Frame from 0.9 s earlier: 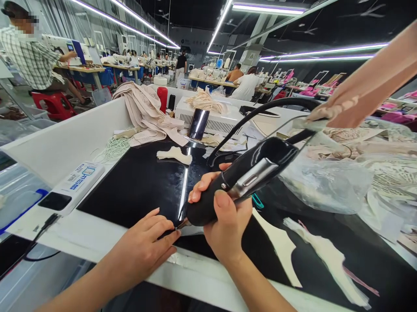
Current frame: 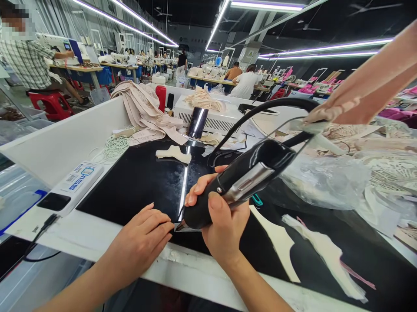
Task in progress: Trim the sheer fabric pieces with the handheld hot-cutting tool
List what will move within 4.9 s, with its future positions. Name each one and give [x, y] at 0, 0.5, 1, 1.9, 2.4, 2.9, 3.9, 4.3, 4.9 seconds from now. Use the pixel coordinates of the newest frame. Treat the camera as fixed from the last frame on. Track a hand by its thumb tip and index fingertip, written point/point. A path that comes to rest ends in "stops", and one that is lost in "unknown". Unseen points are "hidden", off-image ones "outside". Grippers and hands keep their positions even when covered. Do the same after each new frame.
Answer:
black handheld hot-cutting tool: [235, 184] [276, 173] [263, 172] [259, 180] [247, 187] [289, 182] [254, 174] [255, 171] [247, 178]
sheer fabric piece: [182, 228] [201, 223] [201, 225] [198, 227] [185, 231] [197, 220] [186, 208] [186, 208] [184, 213]
left hand: [169, 233]/[177, 229] [181, 218]/[192, 215] [181, 237]/[201, 213] [186, 247]/[204, 211] [184, 248]/[205, 210] [179, 216]/[177, 219] [182, 239]/[198, 209] stops
right hand: [208, 189]/[217, 173] [239, 179]/[253, 161] [229, 177]/[243, 162] [229, 186]/[237, 171] [220, 196]/[226, 174] [255, 181]/[265, 167] [223, 174]/[234, 171] [222, 174]/[234, 169] [220, 180]/[229, 169]

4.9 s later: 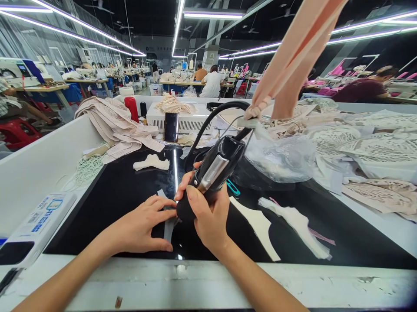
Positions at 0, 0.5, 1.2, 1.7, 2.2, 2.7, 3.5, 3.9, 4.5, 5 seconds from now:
black handheld hot-cutting tool: [210, 177] [213, 186] [239, 182] [239, 173] [219, 175] [223, 181] [226, 181] [220, 185] [220, 194] [237, 183]
sheer fabric piece: [169, 221] [169, 221] [181, 216] [183, 224] [176, 230] [178, 229] [179, 227] [178, 229] [175, 237] [181, 227]
left hand: [169, 250]/[183, 216] [171, 251]/[183, 215] [168, 221]/[175, 222] [172, 228]/[181, 230] [173, 234]/[183, 228] [172, 235]/[183, 228] [168, 248]/[186, 234] [168, 248]/[186, 235] [168, 251]/[185, 236] [167, 255]/[186, 237]
right hand: [186, 184]/[196, 170] [184, 198]/[192, 181] [214, 189]/[222, 173] [217, 176]/[226, 164] [193, 182]/[203, 173] [196, 190]/[206, 174] [198, 190]/[210, 175] [195, 191]/[205, 178] [192, 208]/[200, 186] [207, 192]/[217, 177]

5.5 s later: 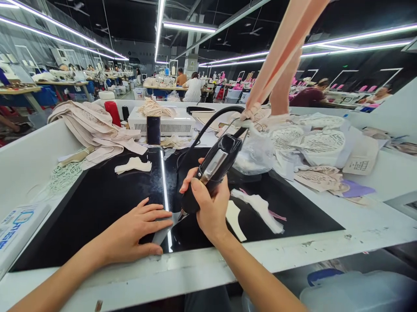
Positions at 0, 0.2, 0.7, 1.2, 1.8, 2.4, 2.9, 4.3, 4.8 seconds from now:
black handheld hot-cutting tool: [210, 171] [210, 171] [224, 165] [224, 166] [218, 168] [228, 166] [229, 160] [231, 157] [231, 157]
sheer fabric piece: [164, 229] [163, 228] [165, 223] [164, 227] [163, 229] [166, 225] [165, 220] [143, 191] [139, 162]
left hand: [162, 253]/[175, 224] [162, 252]/[176, 223] [160, 246]/[174, 218] [174, 229]/[185, 213] [174, 234]/[185, 214] [174, 230]/[185, 210] [158, 211]/[159, 210] [144, 192]/[144, 184] [136, 157]/[133, 153]
right hand: [190, 176]/[199, 170] [188, 178]/[197, 171] [199, 172]/[206, 169] [197, 171]/[207, 171] [195, 175]/[204, 173] [202, 169]/[210, 168] [211, 174]/[227, 152] [152, 185]/[151, 190] [142, 158]/[144, 158]

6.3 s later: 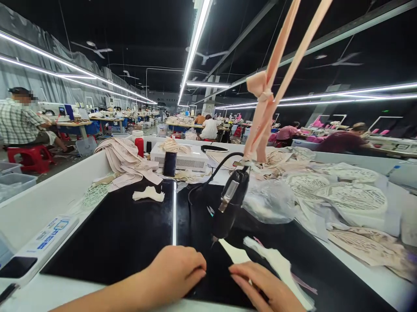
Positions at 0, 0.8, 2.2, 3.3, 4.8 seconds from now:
sheer fabric piece: hidden hidden hidden [255, 238] [155, 270]
left hand: [201, 271]/[204, 273] [225, 279]/[228, 275] [225, 286]/[233, 282] [232, 286]/[237, 283] [156, 249]/[146, 256]
right hand: [234, 277]/[226, 273] [243, 271]/[238, 280] [247, 280]/[244, 292] [292, 229]/[274, 233] [178, 278]/[175, 284]

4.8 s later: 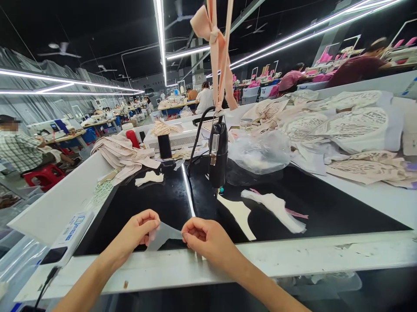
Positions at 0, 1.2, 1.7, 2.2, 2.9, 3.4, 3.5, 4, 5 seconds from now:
sheer fabric piece: [163, 234] hidden hidden [165, 228] [168, 223] stops
sheer fabric piece: hidden [253, 200] [257, 201] [306, 194] [208, 237] [175, 248] [170, 246] [176, 268] [158, 278]
right hand: [185, 236]/[183, 241] [261, 205]/[255, 198] [270, 198]/[263, 202] [306, 183]/[303, 188] [209, 228]/[203, 230] [181, 252]/[179, 243] [185, 254]/[184, 247] [191, 267]/[191, 250] [175, 272]/[197, 286]

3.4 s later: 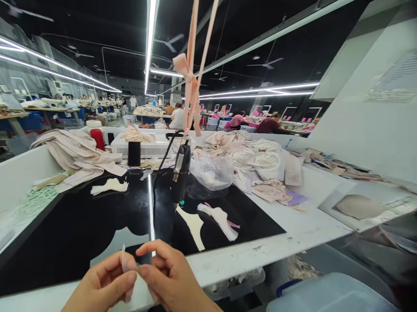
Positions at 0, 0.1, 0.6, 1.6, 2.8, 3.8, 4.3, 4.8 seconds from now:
sheer fabric piece: [128, 264] [124, 263] [126, 287] [102, 304] [109, 279] [126, 246] [128, 236] [126, 239]
left hand: [136, 266]/[132, 277] [133, 265]/[129, 275] [112, 274]/[104, 290] [69, 294]/outside [92, 258]/[93, 272] [116, 236]/[117, 243] [129, 233]/[121, 246] [118, 238]/[114, 240]
right hand: [136, 268]/[134, 258] [139, 269]/[139, 262] [143, 283]/[146, 264] [125, 292]/[147, 304] [122, 299]/[132, 296] [129, 233]/[132, 246] [134, 228]/[138, 227] [136, 232]/[131, 236]

